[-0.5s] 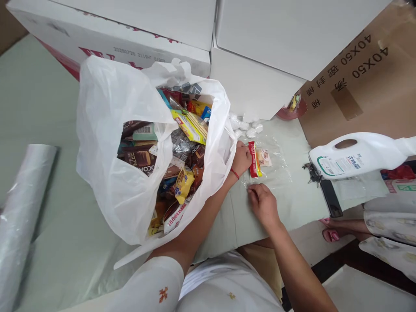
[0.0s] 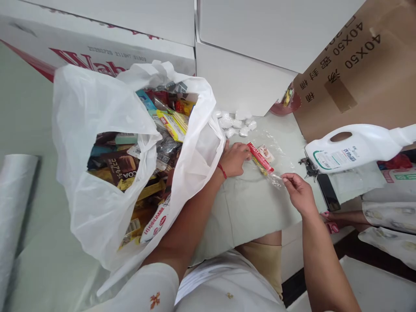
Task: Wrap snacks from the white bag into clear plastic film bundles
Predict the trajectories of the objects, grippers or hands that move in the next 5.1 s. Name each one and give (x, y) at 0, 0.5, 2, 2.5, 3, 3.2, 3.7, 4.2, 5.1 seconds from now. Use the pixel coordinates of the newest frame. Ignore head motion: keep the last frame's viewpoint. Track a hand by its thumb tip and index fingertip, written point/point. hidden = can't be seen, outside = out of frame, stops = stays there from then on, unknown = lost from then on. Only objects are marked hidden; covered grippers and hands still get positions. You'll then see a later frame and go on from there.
red and green snack packet: (260, 158) (255, 156) (267, 165) (267, 165) (267, 165) (266, 165) (268, 167) (261, 165) (255, 163)
yellow snack packet: (259, 164) (256, 163) (265, 172) (265, 172) (266, 172) (265, 172) (268, 172) (262, 172) (255, 168)
pale pink snack packet: (266, 154) (261, 151) (266, 156) (266, 157) (264, 157) (262, 157) hidden hidden (258, 157)
left hand: (237, 166)/(249, 163) (248, 151)/(248, 153) (261, 164)/(267, 159) (262, 165)/(267, 162) (263, 168)/(264, 163) (257, 169)/(261, 162) (261, 168)/(264, 165) (259, 162)/(257, 156) (252, 157)/(250, 156)
right hand: (283, 179)/(281, 178) (252, 167)/(256, 152) (273, 162)/(273, 167) (277, 148)/(279, 144) (263, 144)/(263, 146) (261, 149)/(261, 148) (261, 154)/(260, 153) (264, 159)/(257, 157) (265, 169)/(255, 164)

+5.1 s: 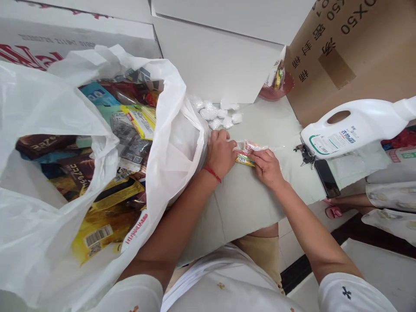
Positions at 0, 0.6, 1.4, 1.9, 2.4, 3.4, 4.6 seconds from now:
red and green snack packet: (244, 154) (259, 160) (257, 161) (257, 163) (255, 160) (243, 160) (246, 161)
yellow snack packet: (244, 160) (260, 167) (258, 168) (258, 169) (255, 167) (242, 166) (246, 166)
left hand: (239, 148)/(238, 147) (256, 158)/(261, 158) (257, 160)/(259, 161) (255, 160)/(259, 163) (254, 154)/(258, 155) (237, 139)/(232, 141) (235, 172)/(243, 159)
right hand: (255, 160)/(244, 156) (276, 160)/(272, 148) (280, 153)/(276, 151) (260, 147)/(265, 151) (258, 157)/(255, 145) (251, 170)/(247, 155) (245, 171)/(249, 153)

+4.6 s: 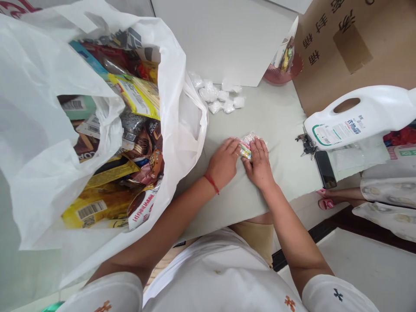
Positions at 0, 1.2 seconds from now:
yellow snack packet: (245, 153) (237, 143)
pale pink snack packet: (249, 140) (247, 152)
left hand: (233, 157)/(242, 145) (243, 147)/(238, 141)
right hand: (244, 158)/(249, 139) (252, 143)/(249, 137)

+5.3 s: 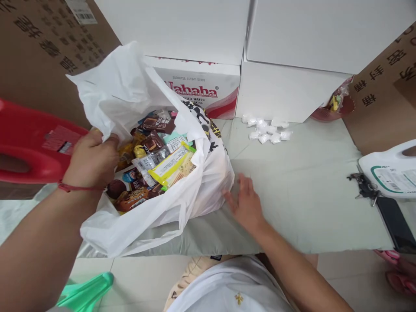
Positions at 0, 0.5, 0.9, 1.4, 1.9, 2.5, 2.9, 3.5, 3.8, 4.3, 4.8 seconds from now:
white plastic bag of snacks: hidden (138, 173) (146, 165) stops
clear plastic film sheet: hidden hidden (292, 146) (268, 158) (289, 157) (314, 168) (284, 174) (290, 181) (288, 173) (284, 172) (278, 162)
right hand: (224, 192)/(228, 188) (219, 207)/(219, 212) (286, 148)/(282, 143) (277, 155)/(276, 161) (308, 147)/(309, 155) (357, 147)/(359, 156) (291, 142)/(296, 149) (284, 157)/(283, 162) (291, 156)/(290, 160) (291, 155)/(280, 158) (289, 156)/(282, 159)

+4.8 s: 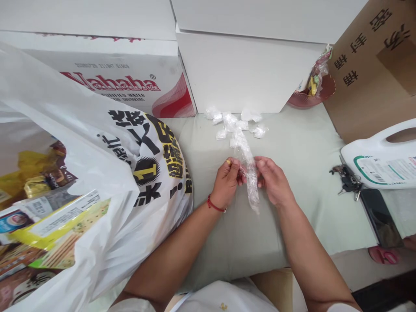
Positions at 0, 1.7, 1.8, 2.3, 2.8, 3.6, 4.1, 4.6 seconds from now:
clear plastic film sheet: (248, 169) (257, 152) (254, 158) (237, 154) (243, 179) (255, 176) (256, 173) (246, 171)
left hand: (240, 157)/(239, 168) (244, 159)/(240, 159) (246, 162)/(244, 165) (238, 161)/(237, 169) (237, 161)/(237, 167) (246, 164)/(247, 170) (251, 163)/(243, 161) (236, 159)/(234, 173)
right hand: (260, 161)/(255, 162) (261, 161)/(263, 167) (260, 162)/(262, 168) (244, 175)/(246, 178) (263, 160)/(259, 168) (274, 152)/(260, 163) (262, 164)/(263, 166) (262, 159)/(258, 168)

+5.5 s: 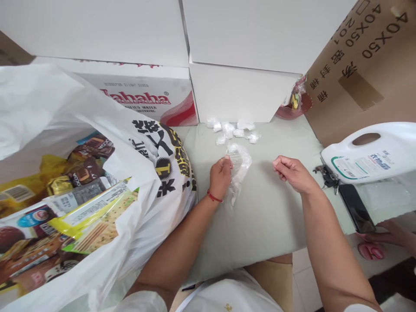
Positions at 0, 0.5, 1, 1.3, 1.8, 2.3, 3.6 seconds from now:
clear plastic film sheet: (239, 171) (242, 173) (237, 168) (242, 167) (245, 158) stops
left hand: (230, 155)/(232, 170) (232, 159)/(233, 172) (222, 154)/(231, 168) (231, 160)/(237, 168) (222, 154)/(233, 167) (222, 153)/(230, 166) (210, 149)/(219, 161)
right hand: (271, 162)/(275, 172) (253, 158)/(256, 167) (270, 156)/(273, 163) (258, 136)/(257, 147) (262, 130)/(272, 137) (259, 141)/(256, 152) (274, 144)/(267, 154)

